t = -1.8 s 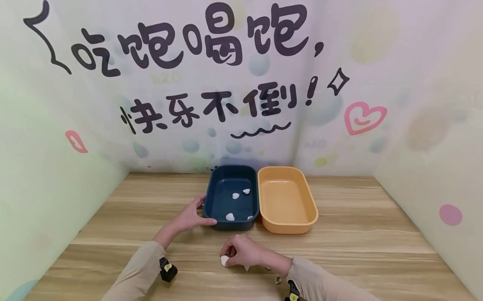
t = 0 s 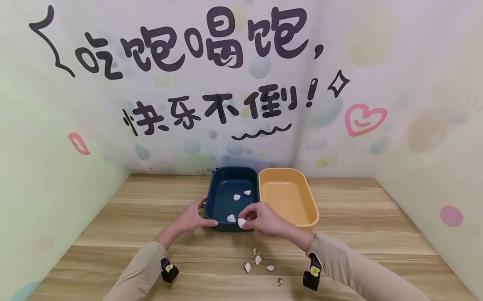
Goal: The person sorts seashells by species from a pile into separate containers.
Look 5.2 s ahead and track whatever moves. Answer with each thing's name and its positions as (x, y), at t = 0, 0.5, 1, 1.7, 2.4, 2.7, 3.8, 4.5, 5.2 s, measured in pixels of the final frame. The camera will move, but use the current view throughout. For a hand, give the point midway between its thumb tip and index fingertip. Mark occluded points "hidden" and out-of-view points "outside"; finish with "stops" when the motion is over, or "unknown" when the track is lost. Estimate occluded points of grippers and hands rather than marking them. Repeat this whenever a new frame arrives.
large white clam shell: (242, 222) (245, 202) (245, 197) (218, 208) stops
small white spiral shell: (270, 268) (270, 268) (270, 268) (270, 268) (270, 268) (270, 268) (270, 268) (273, 269) (277, 252)
right hand: (239, 222) (243, 201) (247, 187) (247, 194) (247, 215) (254, 231) (266, 264) (271, 266) (276, 250)

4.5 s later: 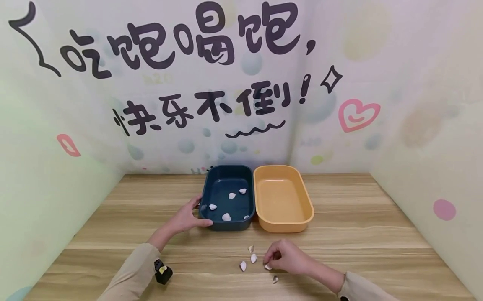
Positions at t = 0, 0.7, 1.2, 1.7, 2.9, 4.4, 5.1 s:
small white spiral shell: (268, 267) (272, 250) (271, 235) (277, 212) (288, 203) stops
right hand: (266, 264) (270, 248) (268, 231) (275, 211) (284, 189) (262, 214) (257, 240)

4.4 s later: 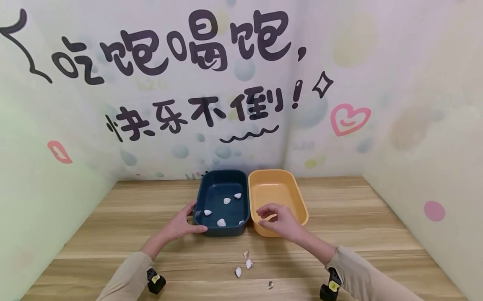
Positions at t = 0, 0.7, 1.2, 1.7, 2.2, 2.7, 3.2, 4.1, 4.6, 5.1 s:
small white spiral shell: (249, 263) (249, 263) (249, 263) (249, 265) (248, 261) (248, 260) (257, 240) (269, 211) (277, 197) (277, 197)
right hand: (257, 218) (252, 245) (249, 261) (249, 265) (247, 262) (247, 259) (255, 240) (265, 212) (274, 198) (274, 196)

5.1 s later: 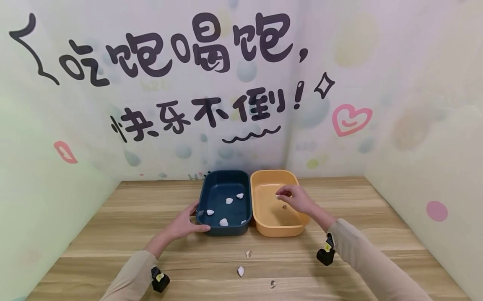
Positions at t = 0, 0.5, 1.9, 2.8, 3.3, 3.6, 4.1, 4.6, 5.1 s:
small white spiral shell: (279, 196) (271, 212) stops
right hand: (276, 196) (275, 194) (270, 205) (253, 224) (248, 238) (247, 247) (246, 253) (245, 255) (247, 257)

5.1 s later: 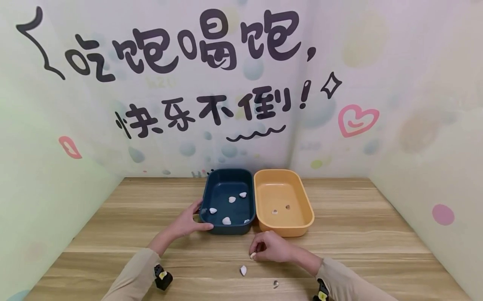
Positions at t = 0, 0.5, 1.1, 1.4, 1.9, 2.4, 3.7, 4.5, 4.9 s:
small beige spiral shell: (253, 255) (254, 255) (256, 253) (256, 250) (261, 238) (266, 229) (286, 205) (273, 207) (273, 207)
right hand: (250, 256) (252, 256) (254, 254) (255, 250) (259, 238) (264, 230) (283, 205) (287, 202) (288, 203)

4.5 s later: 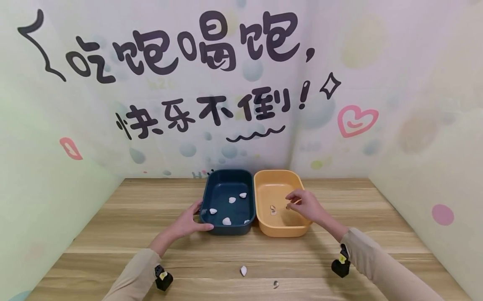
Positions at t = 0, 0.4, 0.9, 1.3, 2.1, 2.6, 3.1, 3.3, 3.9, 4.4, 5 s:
small brownish spiral shell: (275, 284) (275, 284) (275, 284) (275, 284) (275, 284) (275, 284) (275, 284) (275, 284) (271, 279) (270, 271) (274, 254)
right hand: (287, 202) (288, 203) (284, 207) (277, 214) (266, 242) (268, 265) (271, 283) (272, 283) (270, 278) (268, 270) (271, 253)

